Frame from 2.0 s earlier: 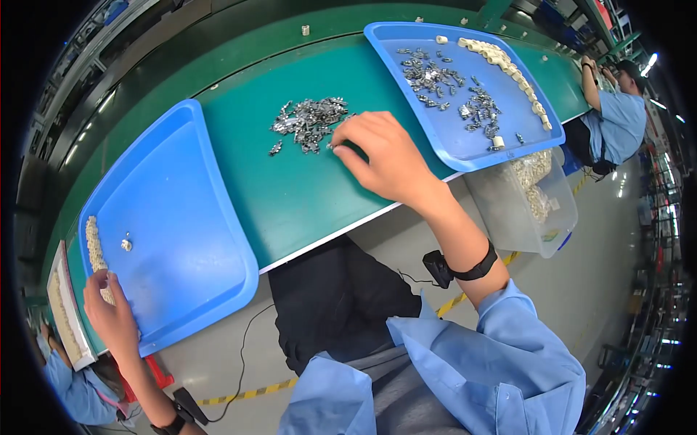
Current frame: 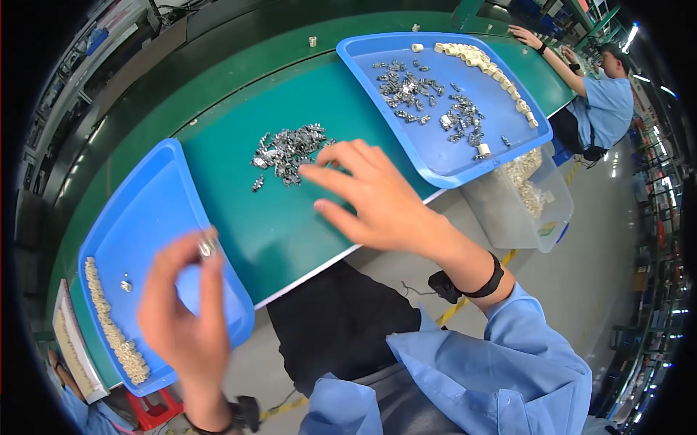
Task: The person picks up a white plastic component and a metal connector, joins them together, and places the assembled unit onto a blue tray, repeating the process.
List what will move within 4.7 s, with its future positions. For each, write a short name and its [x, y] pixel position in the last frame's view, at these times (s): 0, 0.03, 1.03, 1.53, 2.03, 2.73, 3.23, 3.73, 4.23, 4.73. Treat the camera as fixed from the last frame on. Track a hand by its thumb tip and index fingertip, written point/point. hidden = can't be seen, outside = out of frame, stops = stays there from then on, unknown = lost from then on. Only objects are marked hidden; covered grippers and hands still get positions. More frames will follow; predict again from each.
white plastic component: [207, 247] [191, 223] [258, 64] stops
white plastic component: hidden hidden hidden hidden hidden [168, 340] [298, 330] [310, 326] [313, 329] [322, 324]
small metal connector: [207, 241] [191, 220] hidden hidden hidden hidden hidden hidden hidden hidden
small metal connector: hidden hidden hidden [329, 155] [329, 155] [317, 174] [315, 320] [310, 322] [312, 328] hidden
left hand: [210, 259]/[194, 231] [199, 233]/[186, 206] [230, 84]/[219, 52] [89, 337]/[85, 330] [104, 310]/[98, 314] [181, 336]/[161, 327] [311, 319]/[284, 310] [317, 321]/[296, 309] [321, 323]/[297, 310] [326, 319]/[309, 308]
right hand: [324, 217]/[302, 172] [324, 207]/[304, 165] [331, 176]/[321, 158] [340, 160]/[334, 153] [343, 151]/[337, 149] [333, 172]/[322, 166] [325, 330]/[319, 307] [330, 327]/[321, 318] [343, 331]/[333, 325] [347, 331]/[330, 325]

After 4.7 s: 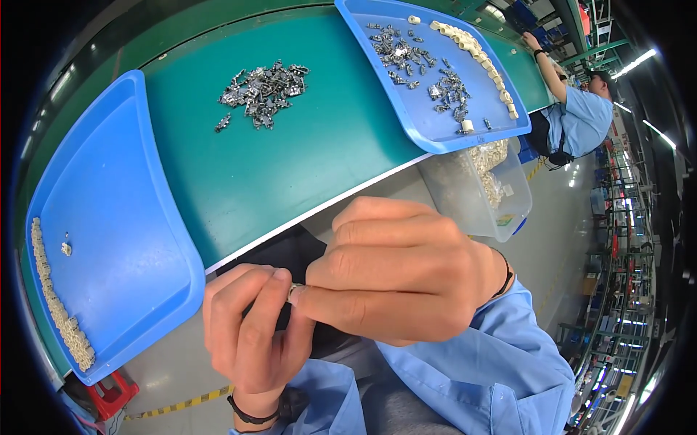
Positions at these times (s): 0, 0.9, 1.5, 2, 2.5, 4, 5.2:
white plastic component: [294, 290] outside outside stops
white plastic component: hidden hidden hidden hidden hidden [82, 308] [275, 287]
small metal connector: hidden hidden hidden hidden hidden [277, 132] [297, 289]
left hand: [298, 285]/[283, 267] [223, 3]/[214, 2] [228, 4]/outside [43, 267]/[31, 223] [55, 319]/[44, 309] [85, 309]/[78, 311] [265, 295]/[265, 260]
right hand: [330, 298]/[311, 289] [300, 118]/[298, 108] [305, 118]/[305, 108] [310, 115]/[308, 100] [321, 91]/[320, 85] [291, 134]/[282, 127] [350, 281]/[333, 262]

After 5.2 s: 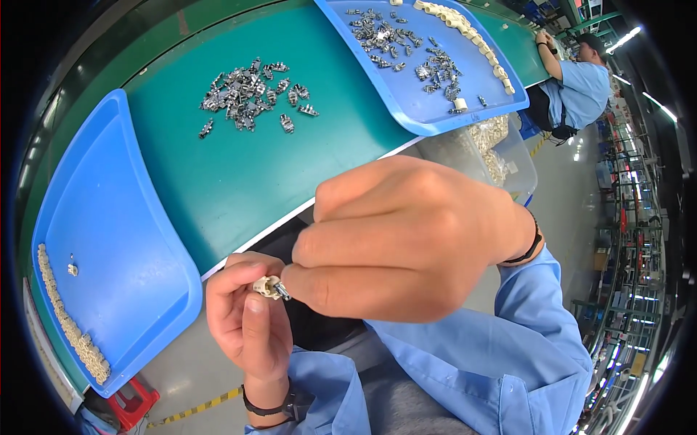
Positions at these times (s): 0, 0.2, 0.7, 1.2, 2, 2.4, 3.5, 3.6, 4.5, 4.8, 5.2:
white plastic component: [267, 287] [273, 286] [193, 196] [124, 72] [228, 1] [227, 1] outside stops
white plastic component: hidden hidden hidden hidden hidden hidden hidden hidden [256, 326] [290, 268] [303, 280]
small metal connector: hidden hidden hidden [296, 113] hidden hidden hidden hidden [311, 154] [326, 205] [329, 263]
left hand: [256, 297]/[253, 262] [259, 297]/[258, 262] [274, 303]/[268, 260] [120, 117]/[124, 85] [223, 8]/[217, 1] [220, 8]/outside [54, 292]/[50, 292] [55, 290]/[50, 290] [247, 328]/[237, 308] [289, 277]/[283, 248] [301, 294]/[295, 257]
right hand: [336, 279]/[316, 261] [339, 276]/[320, 261] [304, 296]/[289, 283] [300, 124]/[293, 101] [308, 135]/[303, 124] [306, 131]/[304, 122] [303, 140]/[288, 137] [301, 143]/[286, 139] [310, 154]/[295, 148] [337, 200]/[320, 186] [352, 242]/[339, 247]

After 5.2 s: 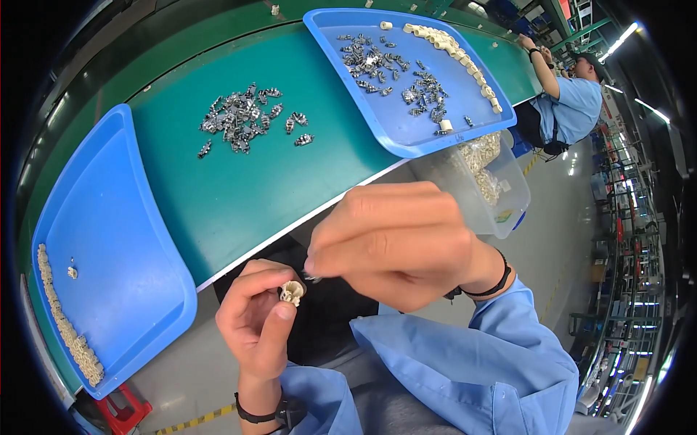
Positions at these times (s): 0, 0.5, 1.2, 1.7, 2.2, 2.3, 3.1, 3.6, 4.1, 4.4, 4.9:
white plastic component: [291, 293] [289, 296] [299, 302] [304, 303] [308, 309] [311, 309] [316, 311] [314, 320] [264, 244] [323, 3] [317, 6]
small metal connector: [311, 275] [300, 298] [307, 297] [310, 299] [315, 304] [318, 304] hidden hidden hidden hidden hidden
left hand: [289, 305]/[284, 271] [291, 311]/[286, 277] [301, 314]/[293, 283] [306, 315]/[297, 284] [310, 321]/[303, 289] [311, 322]/[306, 289] [314, 326]/[311, 293] [313, 332]/[308, 294] [296, 300]/[276, 259] [316, 300]/[317, 273] [330, 292]/[333, 273]
right hand: [333, 256]/[320, 260] [334, 291]/[325, 295] [344, 286]/[333, 291] [344, 293]/[335, 295] [349, 295]/[335, 299] [353, 293]/[338, 299] [353, 293]/[339, 299] [344, 314]/[328, 313] [324, 253]/[295, 233] [336, 15]/[332, 8] [322, 12]/[323, 8]

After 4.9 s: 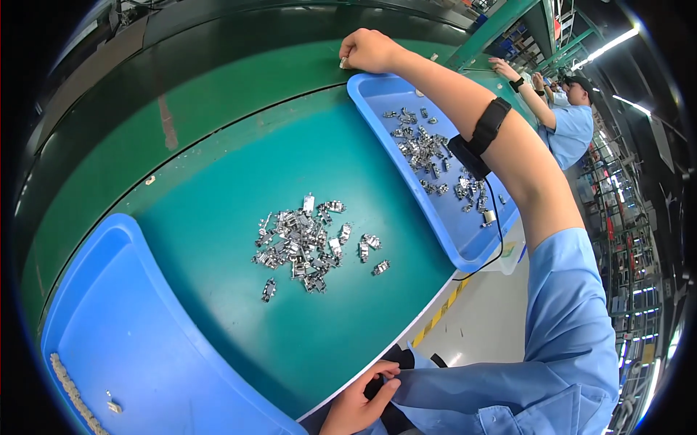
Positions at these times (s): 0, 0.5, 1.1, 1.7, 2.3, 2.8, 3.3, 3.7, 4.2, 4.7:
white plastic component: [344, 63] [363, 71] [444, 119] [444, 119] [444, 119] [444, 119] hidden hidden hidden hidden
small metal connector: hidden hidden hidden [347, 251] [348, 255] [363, 315] outside outside outside hidden
left hand: [395, 383]/[395, 366] [412, 407]/[413, 394] outside/[117, 434] unknown
right hand: [343, 67]/[343, 60] [376, 95]/[362, 77] [347, 229]/[342, 216] [359, 247]/[355, 240] [362, 253]/[357, 245] [374, 311]/[369, 306] outside outside outside outside

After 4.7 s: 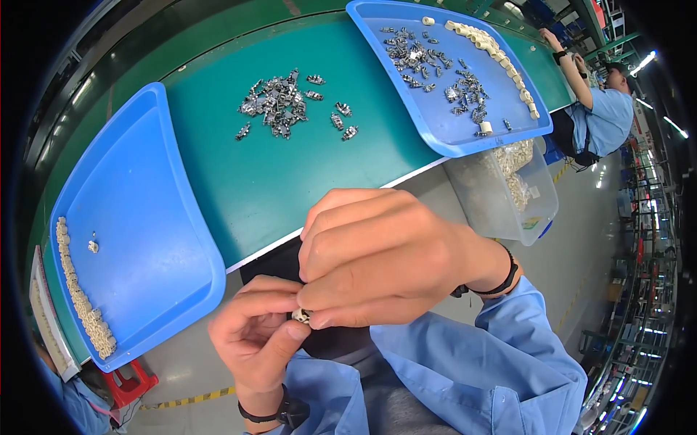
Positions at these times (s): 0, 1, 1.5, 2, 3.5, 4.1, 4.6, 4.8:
white plastic component: [302, 316] [278, 293] outside outside outside outside hidden hidden
white plastic component: hidden hidden hidden hidden hidden [80, 245] [245, 315] [273, 313]
small metal connector: hidden hidden hidden hidden [337, 138] [320, 176] [256, 316] hidden
left hand: [305, 325]/[291, 297] [280, 309]/[263, 273] [307, 314]/[315, 285] [349, 311]/[356, 289] [72, 237]/[65, 246] [79, 251]/[77, 233] [250, 325]/[236, 289] [275, 324]/[267, 285]
right hand: [319, 312]/[317, 299] [296, 306]/[279, 288] outside outside [354, 139]/[344, 130] [333, 168]/[325, 157] [293, 314]/[285, 311] [326, 306]/[314, 311]

